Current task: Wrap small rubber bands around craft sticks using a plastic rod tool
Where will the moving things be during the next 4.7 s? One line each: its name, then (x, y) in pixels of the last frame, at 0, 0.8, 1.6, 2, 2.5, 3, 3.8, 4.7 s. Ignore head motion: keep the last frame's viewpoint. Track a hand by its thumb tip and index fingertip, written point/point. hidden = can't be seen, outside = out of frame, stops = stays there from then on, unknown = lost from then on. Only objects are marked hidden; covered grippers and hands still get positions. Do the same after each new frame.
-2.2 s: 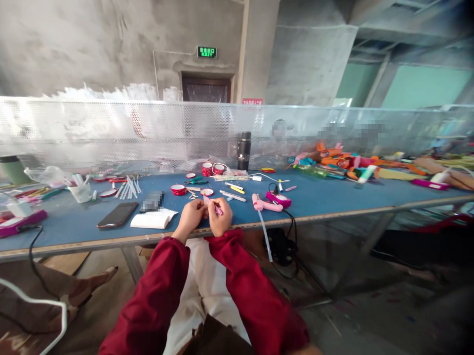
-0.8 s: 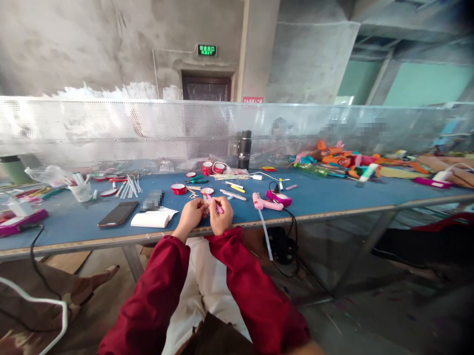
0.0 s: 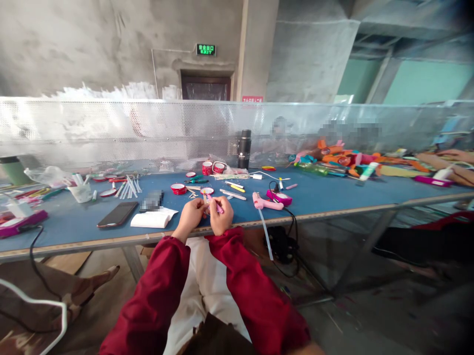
wooden stick with yellow tip: (206, 199) (206, 199) (205, 199) (205, 199) (205, 198) (206, 199) (205, 198) (215, 194)
left hand: (207, 205)/(204, 210) (207, 205)/(204, 210) (207, 205)/(204, 210) (206, 206)/(204, 210) (207, 205)/(204, 210) (206, 205)/(205, 210) (207, 204)/(207, 207) (209, 227)/(212, 220)

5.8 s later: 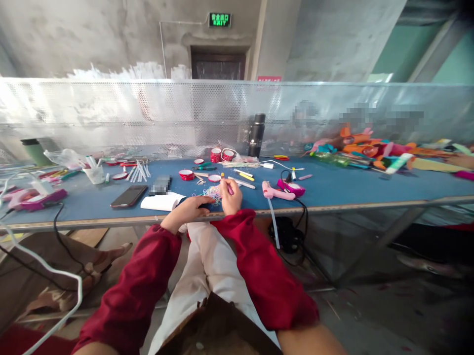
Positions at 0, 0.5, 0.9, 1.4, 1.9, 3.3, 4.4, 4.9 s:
pink pen-shaped tool: (229, 188) (233, 180) (233, 181) (227, 184) (231, 185) (230, 183) (234, 183) (230, 173)
wooden stick with yellow tip: (223, 179) (227, 172) (227, 173) (220, 177) (211, 179) (214, 183) (199, 181) (202, 176)
left hand: (208, 212)/(215, 203) (213, 194)/(221, 192) (213, 197)/(214, 200) (220, 191)/(220, 187) (219, 191)/(215, 190) (216, 189)/(216, 196) (200, 188)/(201, 193) unknown
right hand: (223, 179)/(220, 186) (227, 171)/(224, 176) (228, 171)/(225, 178) (221, 177)/(219, 182) (227, 179)/(224, 178) (225, 178)/(222, 178) (229, 176)/(227, 177) (226, 164)/(223, 167)

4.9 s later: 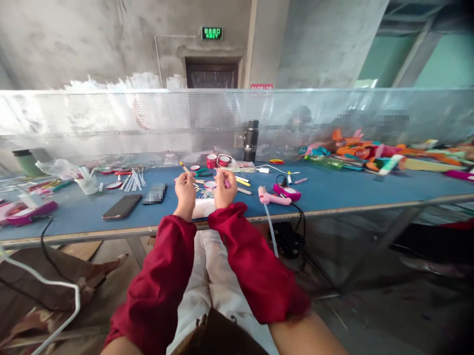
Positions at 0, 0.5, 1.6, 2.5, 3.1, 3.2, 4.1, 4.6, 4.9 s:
wooden stick with yellow tip: (197, 183) (199, 178) (210, 179) stops
right hand: (220, 170)/(217, 173) (214, 178)/(213, 181) (217, 181)/(219, 183) stops

